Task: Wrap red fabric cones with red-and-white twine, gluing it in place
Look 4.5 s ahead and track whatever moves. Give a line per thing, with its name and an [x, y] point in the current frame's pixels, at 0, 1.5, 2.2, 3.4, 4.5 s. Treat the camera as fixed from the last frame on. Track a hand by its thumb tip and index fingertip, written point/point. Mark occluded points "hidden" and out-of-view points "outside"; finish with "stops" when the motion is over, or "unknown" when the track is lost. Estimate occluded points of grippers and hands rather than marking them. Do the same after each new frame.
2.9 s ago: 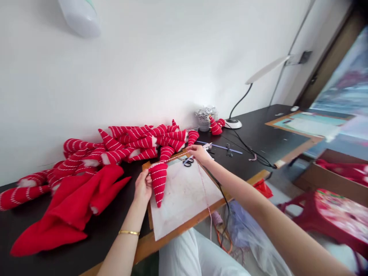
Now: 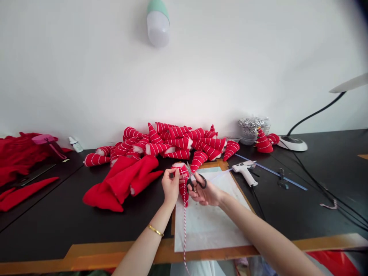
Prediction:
red-and-white twine strand: [185, 226] [186, 229] [187, 228] [186, 234] [186, 234]
black-handled scissors: [194, 179] [194, 186] [194, 185] [203, 188] [203, 188]
white hot glue gun: [245, 170] [245, 170] [245, 170] [248, 158] [207, 172]
right hand: [194, 172]/[192, 190] [192, 179]/[189, 194] [193, 179]/[193, 192] [246, 163]/[249, 167] [201, 174]/[203, 184]

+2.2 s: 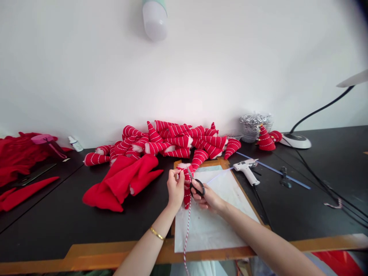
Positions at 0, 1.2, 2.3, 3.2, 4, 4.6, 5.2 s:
black-handled scissors: [195, 186] [204, 189] stops
white hot glue gun: [246, 169] [250, 157] [208, 172] stops
right hand: [193, 180]/[194, 193] [248, 162]/[251, 166] [202, 175]/[204, 185] [201, 176]/[206, 189] [201, 177]/[206, 190] [200, 177]/[204, 192] [201, 177]/[205, 188]

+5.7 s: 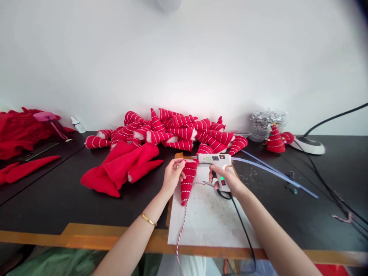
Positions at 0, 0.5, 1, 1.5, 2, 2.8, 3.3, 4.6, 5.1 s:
red cone wrapped in striped twine: [188, 179] [191, 180] [192, 181] [193, 181] [193, 181] [193, 181] [195, 183] [197, 180] [185, 180]
white hot glue gun: [217, 164] [211, 167] [211, 168] [211, 168] [211, 168] [211, 168] [211, 169] [220, 163] [224, 163]
left hand: [183, 162]/[183, 162] [184, 163]/[185, 165] [186, 162]/[185, 166] [186, 162]/[185, 167] [186, 162]/[185, 167] [187, 164]/[185, 167] [189, 165]/[188, 167] [196, 184]/[204, 174] [186, 163]/[182, 157]
right hand: [210, 166]/[211, 175] [205, 170]/[207, 180] [205, 171]/[206, 181] [204, 171]/[207, 182] [204, 171]/[206, 180] [204, 172]/[207, 180] [204, 172]/[205, 183] [216, 160]/[212, 168] [216, 164]/[211, 172]

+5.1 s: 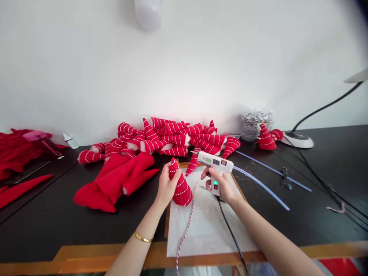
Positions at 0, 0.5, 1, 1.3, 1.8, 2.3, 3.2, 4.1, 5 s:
red cone wrapped in striped twine: [181, 188] [180, 191] [181, 196] [182, 199] [181, 198] stops
white hot glue gun: [216, 166] [208, 175] [207, 176] [206, 176] stops
left hand: [180, 170]/[176, 164] [175, 169]/[176, 166] [178, 171]/[176, 169] stops
right hand: [208, 169]/[205, 177] [200, 180]/[198, 192] [198, 180]/[199, 194] [198, 181]/[198, 195] [197, 181]/[198, 195] [198, 180]/[199, 195] stops

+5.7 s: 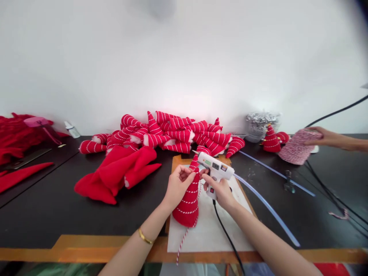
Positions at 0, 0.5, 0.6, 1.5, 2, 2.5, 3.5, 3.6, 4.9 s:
red cone wrapped in striped twine: [187, 202] [187, 205] [187, 206] [191, 179] [185, 171] [185, 171] [218, 122] [218, 112] [215, 131]
white hot glue gun: [216, 169] [216, 168] [216, 168] [226, 161] [214, 166] [216, 168] [228, 162] [227, 161] hidden
plain red fabric cone: [113, 167] [113, 167] [113, 167] [113, 167] [113, 167] [113, 167] hidden hidden [98, 183]
left hand: [194, 173]/[188, 175] [199, 177]/[189, 176] [199, 178]/[189, 176] [202, 182]/[195, 169] [196, 173]/[187, 165] [187, 166]/[185, 165] [240, 117]/[228, 106] [237, 109]/[221, 101] [118, 181]/[116, 165]
right hand: [202, 174]/[204, 174] [203, 174]/[204, 173] [203, 174]/[205, 173] [216, 160]/[215, 160] [203, 172]/[204, 169] [205, 171]/[206, 172] [219, 159]/[216, 161] [219, 159]/[216, 160] unknown

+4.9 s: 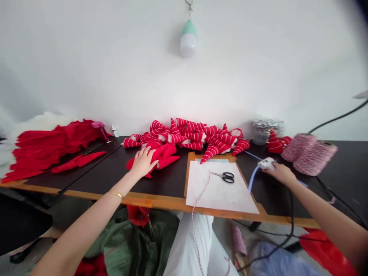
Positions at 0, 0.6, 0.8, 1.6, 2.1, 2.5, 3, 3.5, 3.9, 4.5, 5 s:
white hot glue gun: hidden [271, 168] [271, 168] [271, 168] [271, 168] [271, 168] [271, 165] [262, 157] [231, 165] [228, 171] [228, 172]
plain red fabric cone: [146, 159] [159, 148] [198, 164] [229, 163] [220, 161] [208, 165] [210, 168] stops
left hand: [156, 160]/[154, 151] [165, 151]/[159, 143] [204, 159]/[197, 153] [212, 159]/[215, 159] [197, 175]/[200, 170] [207, 154]/[207, 153] [208, 157]/[206, 157] [205, 157]/[203, 154] [202, 156]/[203, 154] [208, 157]/[208, 158] [208, 158]/[208, 158]

